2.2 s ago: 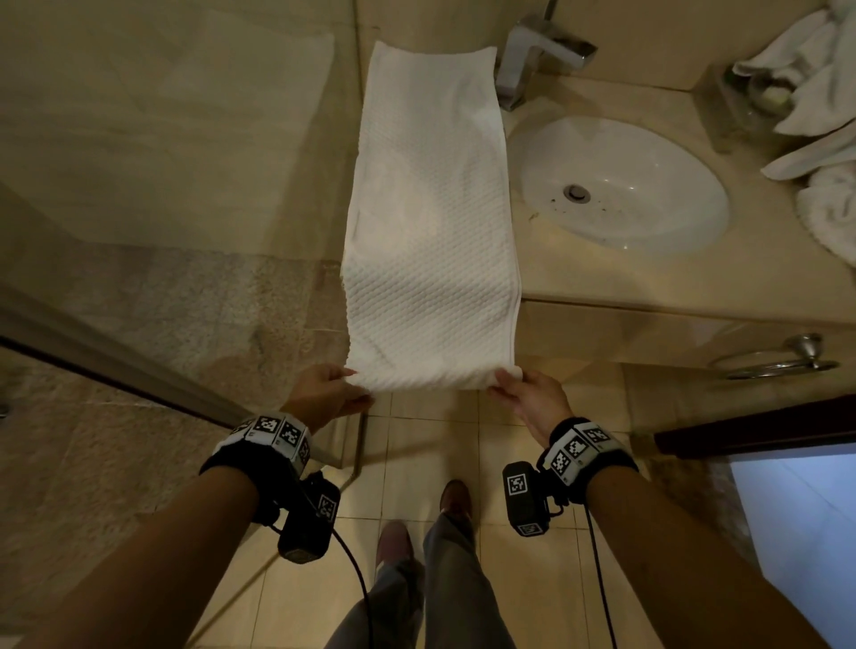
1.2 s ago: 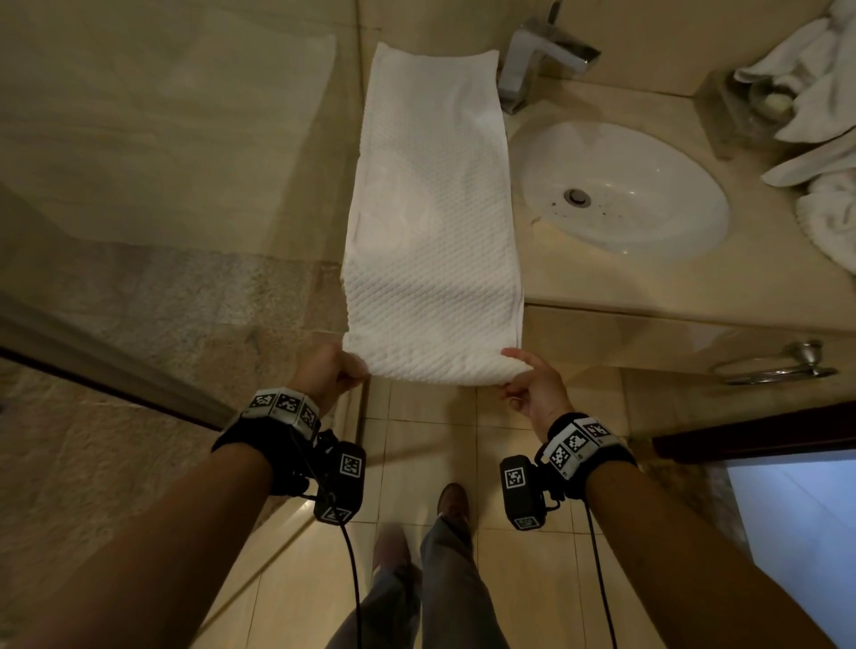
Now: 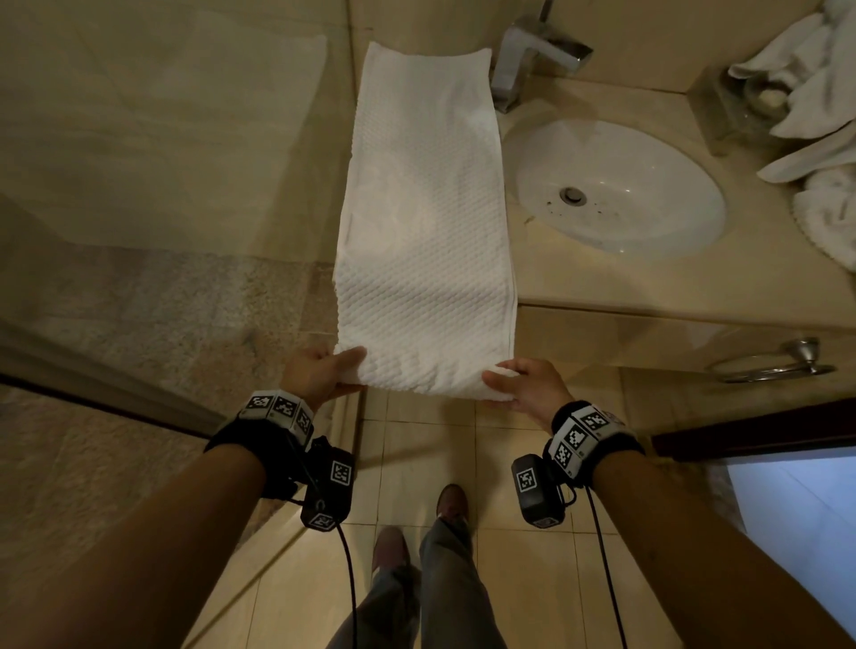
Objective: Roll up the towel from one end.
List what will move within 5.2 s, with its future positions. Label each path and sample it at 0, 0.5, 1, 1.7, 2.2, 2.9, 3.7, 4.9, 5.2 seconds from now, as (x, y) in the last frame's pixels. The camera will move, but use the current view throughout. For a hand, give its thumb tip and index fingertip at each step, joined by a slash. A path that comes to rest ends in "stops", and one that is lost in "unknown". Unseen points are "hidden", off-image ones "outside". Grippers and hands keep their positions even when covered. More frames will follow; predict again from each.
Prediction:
white textured towel: (425, 227) (426, 224) (426, 216) (427, 204) (428, 196) (433, 175) (437, 161) stops
left hand: (368, 349)/(358, 355) (373, 353)/(360, 345) (363, 331)/(357, 341) (360, 294)/(346, 293) (362, 308)/(352, 283) (444, 295)/(421, 222) (384, 299)/(387, 239) (415, 278)/(400, 232) (413, 284)/(405, 242)
right hand: (483, 375)/(488, 370) (486, 359)/(485, 354) (488, 333)/(485, 343) (498, 344)/(492, 313) (504, 300)/(500, 293) (494, 245)/(511, 285) (450, 280)/(448, 237) (473, 216)/(495, 233) (457, 294)/(437, 234)

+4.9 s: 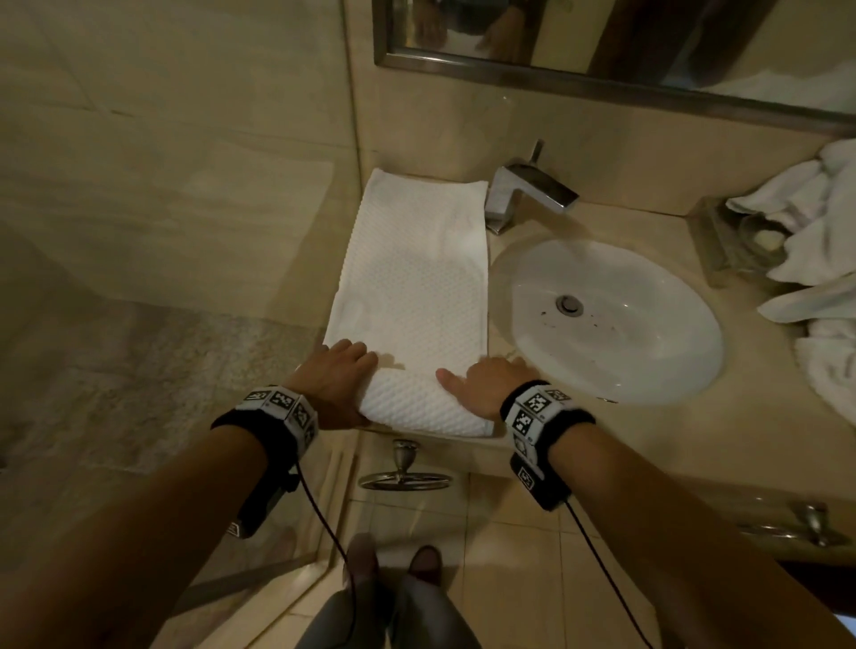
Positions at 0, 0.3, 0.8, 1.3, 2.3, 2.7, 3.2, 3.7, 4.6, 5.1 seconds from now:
left hand: (380, 424)/(372, 371) (379, 428)/(379, 376) (384, 384)/(390, 355) (378, 387)/(380, 346) (403, 379)/(395, 337) (383, 381)/(397, 355) (408, 363)/(408, 330) (418, 375)/(408, 334) (395, 391)/(407, 358) (414, 384)/(410, 347)
right hand: (441, 368)/(470, 372) (423, 440)/(410, 373) (421, 418)/(413, 358) (410, 369)/(422, 359) (410, 379)/(413, 336) (427, 400)/(412, 337) (422, 383)/(421, 332) (418, 367)/(423, 336) (436, 394)/(429, 338) (428, 395)/(422, 332)

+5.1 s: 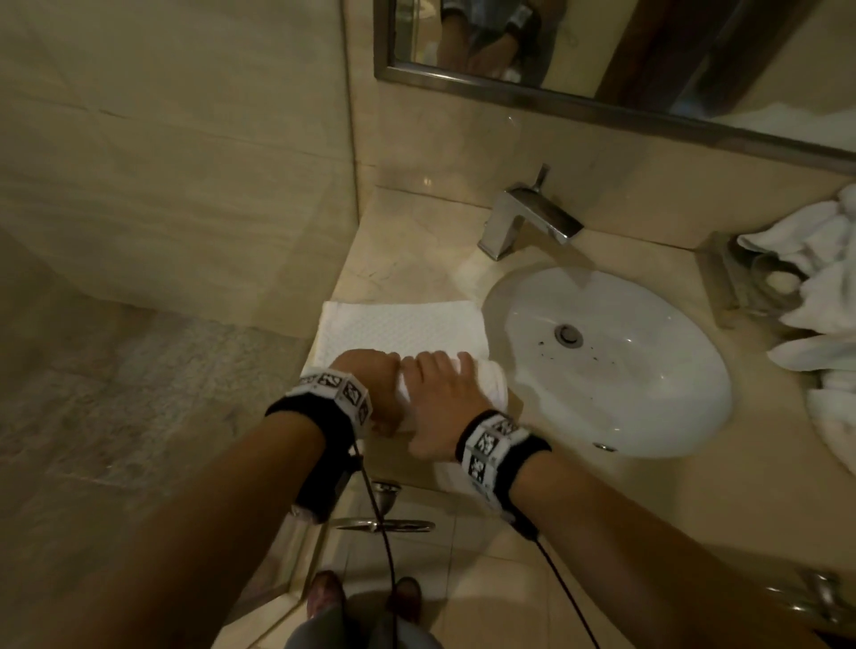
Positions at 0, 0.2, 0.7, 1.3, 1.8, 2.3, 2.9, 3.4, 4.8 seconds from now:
white textured towel: (403, 348) (402, 353) (399, 368) (397, 362) (411, 357) (409, 347) (390, 351) (405, 345) (609, 326)
left hand: (396, 424)/(394, 381) (388, 437)/(391, 387) (382, 433)/(387, 391) (402, 419)/(398, 354) (397, 410)/(395, 359) (392, 384)/(393, 346) (397, 377)/(378, 320) (378, 320)/(340, 306) (589, 271)/(581, 285)
right hand: (411, 438)/(408, 366) (410, 432)/(407, 365) (391, 401)/(388, 360) (406, 424)/(407, 378) (415, 407)/(412, 345) (414, 401)/(400, 327) (405, 375)/(410, 335) (436, 331)/(454, 314) (667, 311)/(652, 339)

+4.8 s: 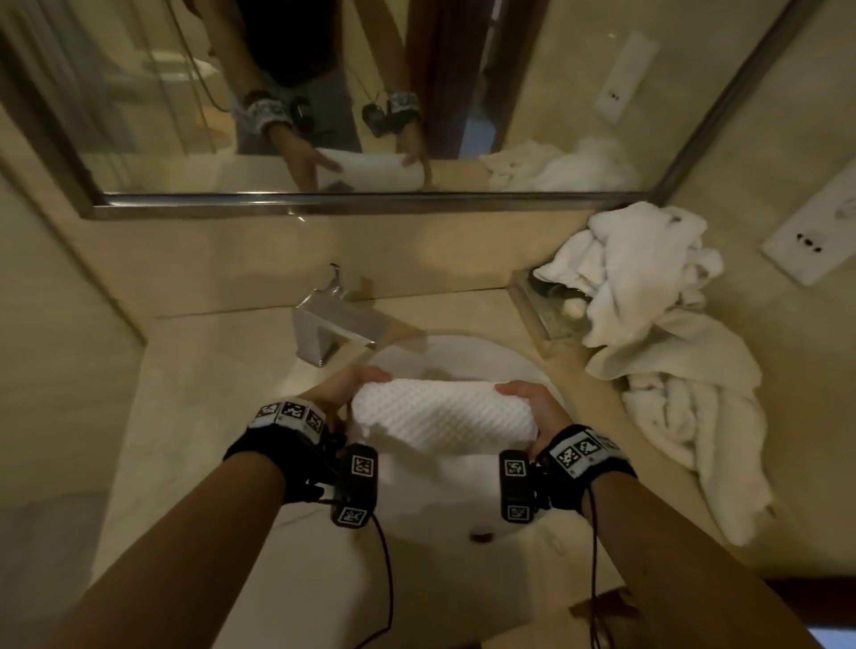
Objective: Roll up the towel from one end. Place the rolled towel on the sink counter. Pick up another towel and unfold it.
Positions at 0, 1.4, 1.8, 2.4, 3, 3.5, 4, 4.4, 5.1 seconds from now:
white textured towel: (444, 415) (508, 256) (512, 270) (449, 509) stops
white towel with blue tag: (638, 272) (638, 272) (638, 272) (621, 268) (627, 248) (614, 217) (455, 300) (77, 590) outside
left hand: (398, 385)/(397, 399) (447, 275)/(394, 298) (456, 273)/(409, 303) (529, 274)/(468, 279) (665, 218)/(623, 246) (678, 183)/(661, 200) (511, 305)/(466, 264) unknown
right hand: (486, 392)/(489, 407) (503, 268)/(510, 271) (554, 275)/(544, 277) (637, 280)/(673, 270) (663, 245)/(695, 236) (677, 221)/(659, 200) (536, 337)/(570, 358) unknown

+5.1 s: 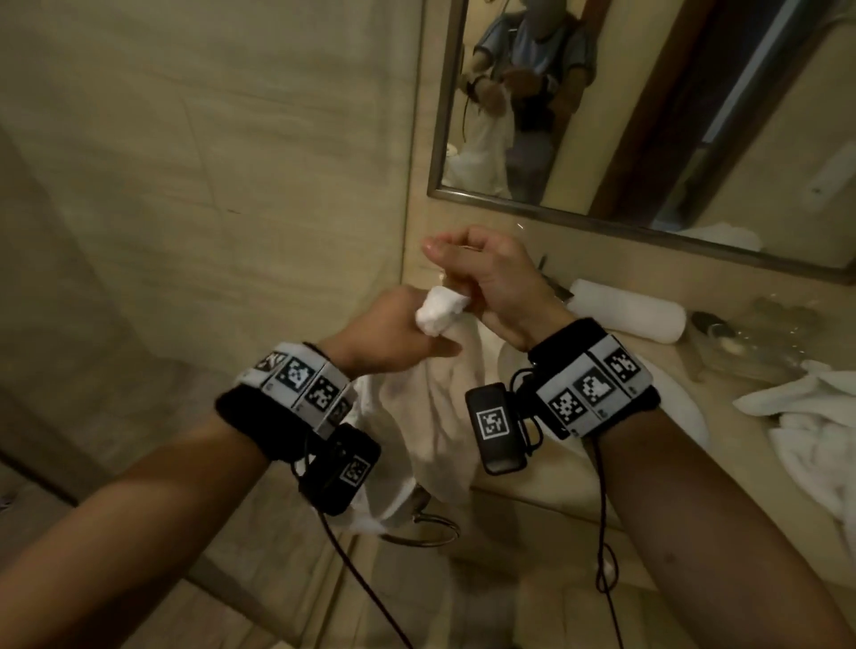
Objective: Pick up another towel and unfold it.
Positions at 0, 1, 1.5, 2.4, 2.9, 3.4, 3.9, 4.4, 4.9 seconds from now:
white towel with blue tag: (425, 408) (405, 377) (415, 324) (376, 320) (408, 349) (434, 373) (455, 393) (448, 338) (447, 364)
left hand: (457, 349)/(445, 324) (458, 327)/(472, 285) (452, 208)/(439, 153) (403, 124)/(409, 130) unknown
right hand: (420, 248)/(433, 251) (428, 233)/(422, 220) (410, 407)/(397, 357) (374, 388)/(339, 353) unknown

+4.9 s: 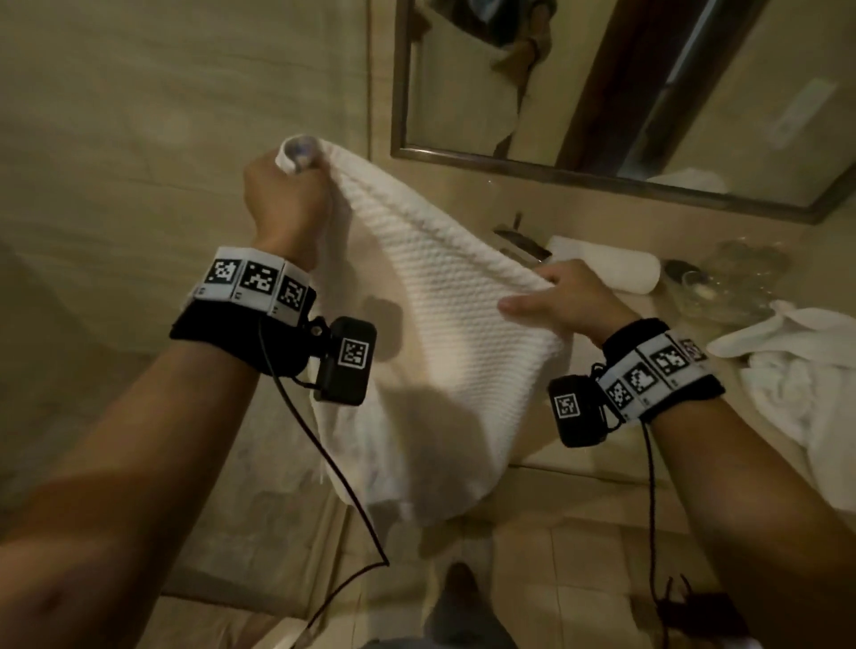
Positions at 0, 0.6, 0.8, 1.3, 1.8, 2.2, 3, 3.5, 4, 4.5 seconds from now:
white towel with blue tag: (431, 341) (446, 366) (430, 355) (425, 335) (423, 370) (424, 370) (423, 336) (417, 343) (412, 317) (412, 327)
left hand: (313, 163)/(327, 172) (373, 302)/(355, 284) (335, 221)/(323, 218) (365, 194)/(359, 192) (367, 315)/(368, 294) (378, 299)/(383, 274) (376, 272)/(378, 263) (368, 253)/(361, 251) (372, 223)/(362, 217) (426, 273)/(421, 256)
right hand: (499, 303)/(510, 294) (563, 261)/(563, 274) (539, 280)/(544, 263) (512, 272)/(508, 262) (474, 289)/(464, 285) (482, 306)/(479, 304) (488, 251)/(507, 259) (481, 269)/(482, 256) (452, 267)/(474, 242) (446, 270)/(458, 251)

